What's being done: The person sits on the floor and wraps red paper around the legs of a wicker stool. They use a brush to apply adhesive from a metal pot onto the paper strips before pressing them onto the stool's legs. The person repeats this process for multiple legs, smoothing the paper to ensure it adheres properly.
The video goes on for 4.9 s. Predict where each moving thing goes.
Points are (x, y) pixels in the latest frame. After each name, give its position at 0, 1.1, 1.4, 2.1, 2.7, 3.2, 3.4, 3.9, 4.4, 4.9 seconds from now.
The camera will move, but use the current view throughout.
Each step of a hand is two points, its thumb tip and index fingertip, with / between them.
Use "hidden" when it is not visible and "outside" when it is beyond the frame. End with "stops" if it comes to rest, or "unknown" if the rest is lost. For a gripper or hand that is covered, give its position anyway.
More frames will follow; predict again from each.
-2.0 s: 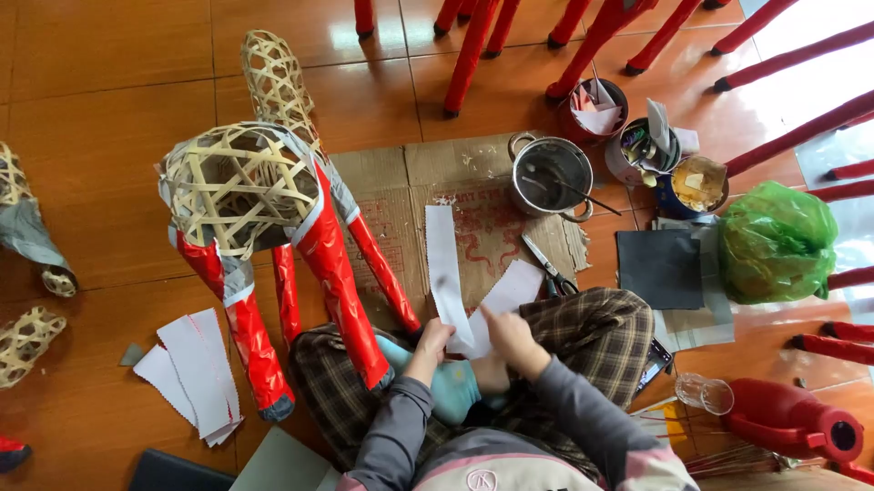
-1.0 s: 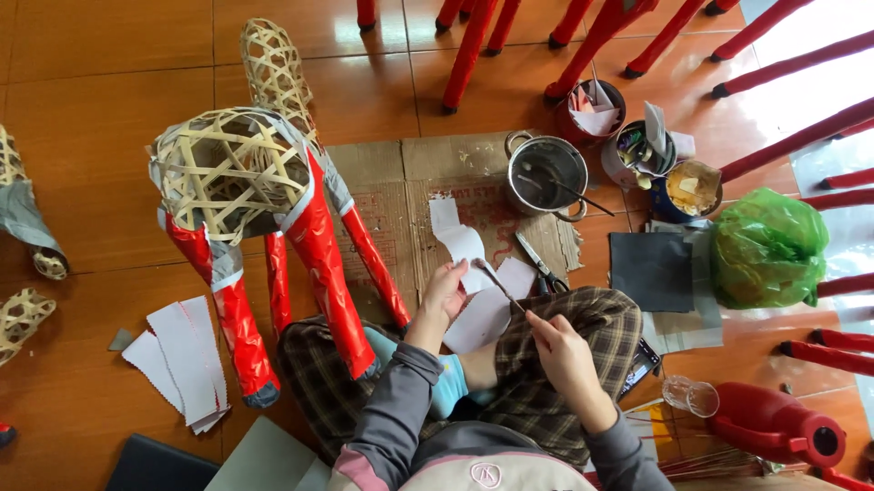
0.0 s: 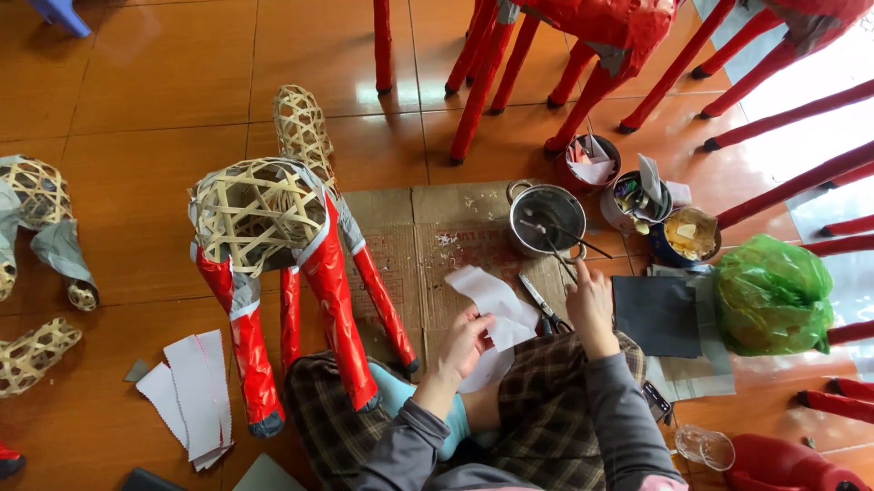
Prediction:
long red paper strip with white back: (494, 303) (501, 333) (347, 406) (282, 361) (279, 294) (254, 295) (253, 294) (271, 290) (296, 285) (221, 284)
left hand: (500, 313)/(496, 309) (449, 335)/(505, 335) (251, 417)/(238, 365) (209, 362)/(231, 372) (211, 301)/(213, 303) (175, 329)/(166, 330) (185, 328)/(180, 321) (250, 314)/(237, 297) (257, 284)/(258, 279) (262, 293)/(229, 278)
right hand: (569, 286)/(578, 261) (524, 347)/(521, 334) (454, 424)/(450, 420) (310, 362)/(309, 356) (298, 282)/(295, 275) (294, 271)/(287, 264) (284, 282)/(277, 275) (286, 281)/(281, 274) (315, 278)/(314, 279) (194, 283)/(203, 287)

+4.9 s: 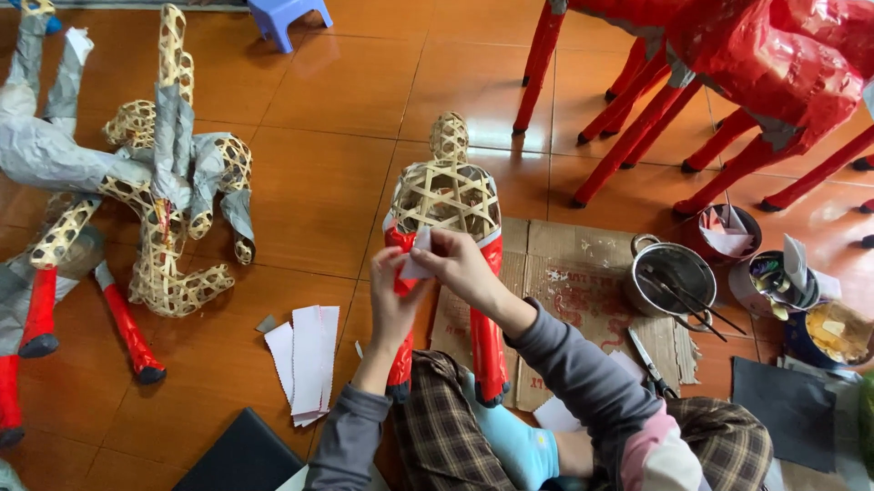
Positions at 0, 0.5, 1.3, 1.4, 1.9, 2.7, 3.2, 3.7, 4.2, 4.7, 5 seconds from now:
wicker animal frame with red legs: (445, 239) (445, 239) (445, 239) (445, 239) (445, 239) (427, 221) (417, 218) stops
long red paper strip with white back: (412, 259) (407, 250) (412, 248) (411, 247) (414, 257) (392, 232) stops
left hand: (434, 277)/(415, 257) (380, 241)/(386, 239) (396, 218)/(391, 209) (390, 212)/(384, 208) (402, 197)/(409, 201) (414, 356)/(399, 311) (423, 408)/(428, 370) (578, 406)/(580, 393) (562, 387)/(566, 386) (565, 398)/(555, 388) (572, 414)/(559, 387)
right hand: (409, 251)/(413, 256) (435, 259)/(434, 239) (433, 263)/(428, 242) (434, 261)/(431, 241) (436, 260)/(430, 241) (479, 364)/(490, 315) (580, 358)/(591, 332) (695, 335)/(691, 300) (637, 352)/(632, 335) (714, 321)/(707, 321) (708, 328)/(703, 322)

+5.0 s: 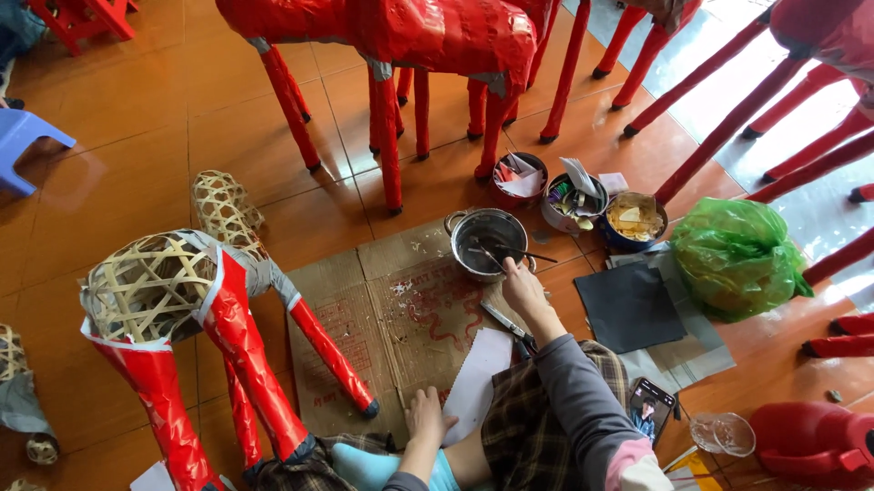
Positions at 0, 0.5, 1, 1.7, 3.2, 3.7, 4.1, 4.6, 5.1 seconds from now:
thin glue brush: (496, 261) (478, 265) (482, 256) (494, 276) (464, 413) (441, 331) (445, 327) (423, 348) (443, 321)
red paper strip with white back: (472, 382) (463, 377) (442, 364) (429, 354) stops
left hand: (455, 418)/(435, 398) (443, 403)/(431, 396) (425, 386)/(428, 384) (423, 378)/(421, 368) (424, 375)/(426, 379) (427, 380)/(425, 386) stops
right hand: (514, 278)/(508, 274) (506, 291)/(491, 278) (500, 273)/(492, 278) (510, 292)/(497, 299) (501, 447)/(491, 434) (463, 366)/(457, 346) (466, 361)/(461, 343) (452, 375)/(438, 360) (458, 340)/(457, 341)

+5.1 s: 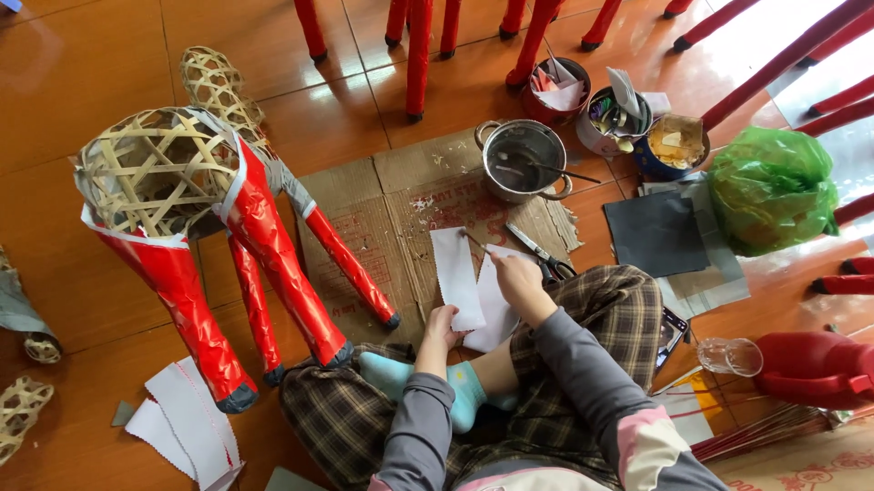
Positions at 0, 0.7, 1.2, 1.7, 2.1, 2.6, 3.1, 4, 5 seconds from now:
wicker animal frame with red legs: (197, 215) (197, 215) (197, 215) (197, 215) (197, 215) (214, 218) (233, 258) (235, 248) (235, 248)
thin glue brush: (477, 243) (491, 314) (481, 336) (536, 189) stops
red paper strip with white back: (456, 278) (459, 275) (459, 274) (458, 273) (464, 280) (481, 361) (459, 387) (230, 353) (226, 257)
left hand: (460, 305)/(451, 305) (458, 304)/(452, 305) (456, 296)/(450, 298) (459, 298)/(455, 297) (460, 302)/(455, 301) (306, 340)/(346, 309) (363, 396)/(352, 341) (143, 391)/(146, 382) (116, 295)/(142, 295)
right hand: (497, 262)/(492, 264) (528, 337)/(514, 331) (524, 375)/(508, 353) (563, 220)/(559, 214) (490, 327)/(471, 321) (505, 344)/(507, 347) (488, 364)/(486, 369) (305, 306)/(308, 304) (302, 185)/(306, 214)

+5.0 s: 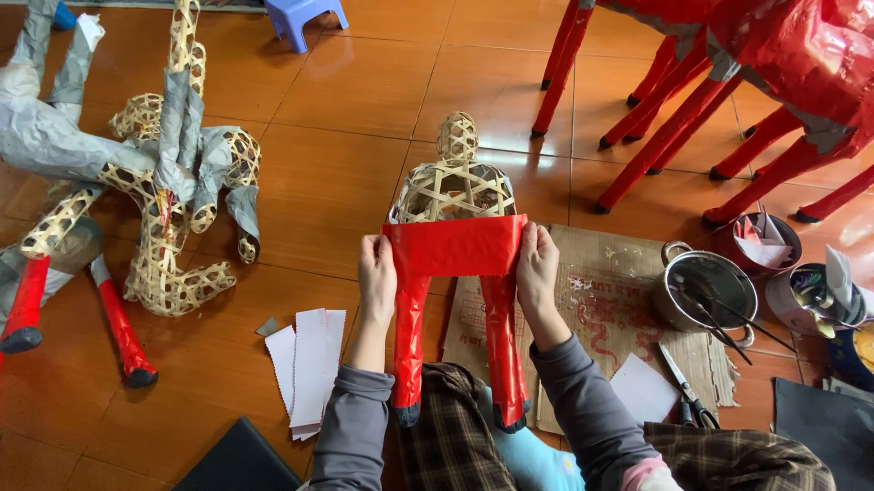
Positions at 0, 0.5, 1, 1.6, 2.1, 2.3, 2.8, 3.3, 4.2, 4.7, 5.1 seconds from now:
wicker animal frame with red legs: (455, 243) (455, 243) (455, 240) (450, 237) (444, 239) (446, 238) (446, 240) (451, 240) (433, 235) stops
left hand: (380, 237)/(391, 245) (387, 235)/(395, 242) (414, 228)/(427, 232) (417, 236)/(428, 235) (402, 255)/(414, 249) (413, 248)/(425, 241) (402, 255)/(415, 245) (382, 266)/(391, 251) (611, 437)/(598, 404) (608, 428)/(589, 389) (601, 425)/(584, 390)
right hand: (535, 222)/(522, 244) (527, 224)/(516, 244) (524, 217)/(513, 238) (534, 241)/(521, 231) (517, 229)/(484, 252) (520, 230)/(489, 250) (522, 248)/(519, 216) (534, 235)/(521, 211) (633, 386)/(640, 393) (581, 338)/(590, 332) (559, 340)/(549, 322)

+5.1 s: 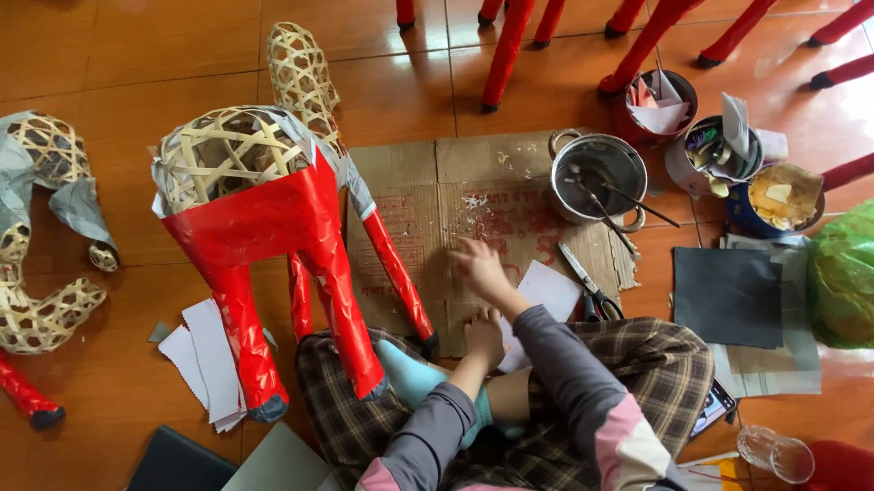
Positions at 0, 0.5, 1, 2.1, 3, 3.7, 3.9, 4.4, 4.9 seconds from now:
white-backed paper strip: (535, 308) (535, 308) (535, 308) (508, 294) (494, 279) (496, 279) stops
left hand: (512, 345)/(494, 314) (505, 343)/(496, 321) (509, 346)/(497, 317) (481, 302)/(478, 300) (484, 301)/(470, 292) (490, 299)/(473, 292) (493, 301)/(475, 294) stops
right hand: (461, 271)/(448, 254) (544, 223)/(539, 196) (791, 294)/(764, 289) (695, 251)/(695, 257) (623, 252)/(622, 229) (712, 240)/(707, 245) (731, 239)/(742, 247) (792, 243)/(757, 231) (787, 246)/(756, 224)

